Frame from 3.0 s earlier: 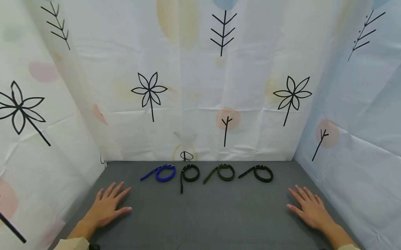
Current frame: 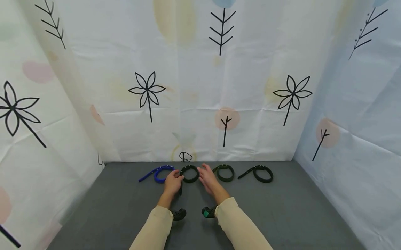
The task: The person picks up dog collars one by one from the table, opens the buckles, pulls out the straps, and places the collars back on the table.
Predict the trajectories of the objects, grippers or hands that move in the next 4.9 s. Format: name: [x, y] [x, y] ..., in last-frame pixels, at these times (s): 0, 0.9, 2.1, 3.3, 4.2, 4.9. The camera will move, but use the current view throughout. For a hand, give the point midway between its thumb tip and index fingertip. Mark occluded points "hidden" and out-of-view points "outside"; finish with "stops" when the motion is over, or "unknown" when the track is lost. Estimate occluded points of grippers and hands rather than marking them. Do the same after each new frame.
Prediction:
black dog collar: [189, 174] [189, 177] [206, 191] [206, 193] [208, 192] [209, 192]
left hand: [180, 174] [182, 177] [201, 187] [204, 189] stops
right hand: [199, 167] [197, 171] [215, 185] [211, 187] [209, 189] [212, 187]

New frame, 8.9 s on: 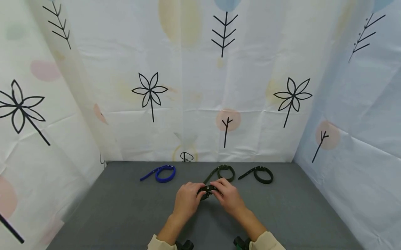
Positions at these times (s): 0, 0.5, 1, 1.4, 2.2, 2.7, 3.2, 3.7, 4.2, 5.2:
black dog collar: [208, 190] [208, 189] [209, 191] [212, 188] [213, 185] [214, 185] [215, 185] [216, 185] [213, 188] [205, 195]
right hand: [210, 190] [213, 186] [218, 180] [219, 178] [217, 182] [217, 182] [219, 182] [222, 181] [218, 184] [210, 194]

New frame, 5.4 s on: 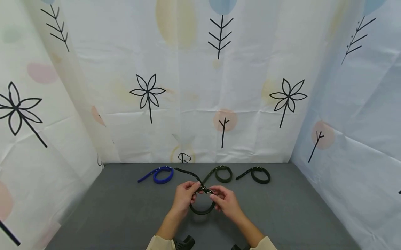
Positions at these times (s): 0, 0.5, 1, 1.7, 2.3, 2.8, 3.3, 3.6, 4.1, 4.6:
black dog collar: [202, 194] [201, 194] [203, 196] [204, 203] [206, 201] [207, 203] [207, 207] [207, 208] [211, 213] [210, 219]
left hand: [199, 186] [194, 183] [196, 184] [199, 188] [196, 186] [198, 187] [199, 189] [197, 189] [198, 195] [198, 195]
right hand: [209, 194] [212, 193] [212, 195] [209, 193] [211, 192] [214, 196] [209, 194] [211, 195] [216, 198] [222, 200]

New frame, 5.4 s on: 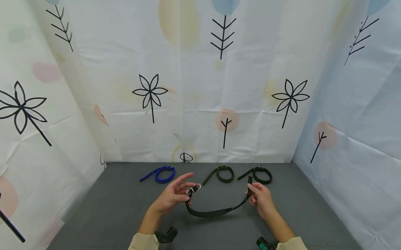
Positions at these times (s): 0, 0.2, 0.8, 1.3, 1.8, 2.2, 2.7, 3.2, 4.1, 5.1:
black dog collar: [216, 212] [218, 209] [218, 210] [217, 202] [213, 194] [212, 194] stops
left hand: [190, 187] [185, 184] [183, 187] [174, 182] [167, 185] [165, 190] stops
right hand: [248, 187] [256, 188] [260, 191] [261, 191] [261, 192] [258, 193] [256, 192] [260, 193] [243, 175] [225, 170]

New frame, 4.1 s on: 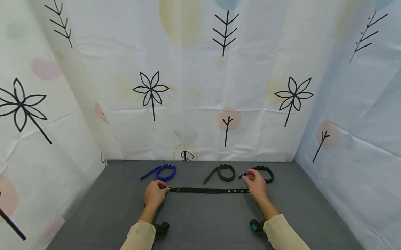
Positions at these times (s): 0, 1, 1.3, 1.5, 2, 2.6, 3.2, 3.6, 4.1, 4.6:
olive green dog collar: [224, 173] [220, 173] [217, 177] [216, 178] [214, 179] [216, 176] [216, 181] [215, 186] [213, 190] [210, 192]
left hand: [165, 189] [165, 189] [165, 189] [165, 189] [165, 189] [165, 189] [166, 189] [166, 188] [184, 181] [200, 187]
right hand: [245, 175] [226, 169] [225, 172] [224, 174] [224, 175] [227, 174] [226, 179] [226, 183] [223, 187] [218, 189]

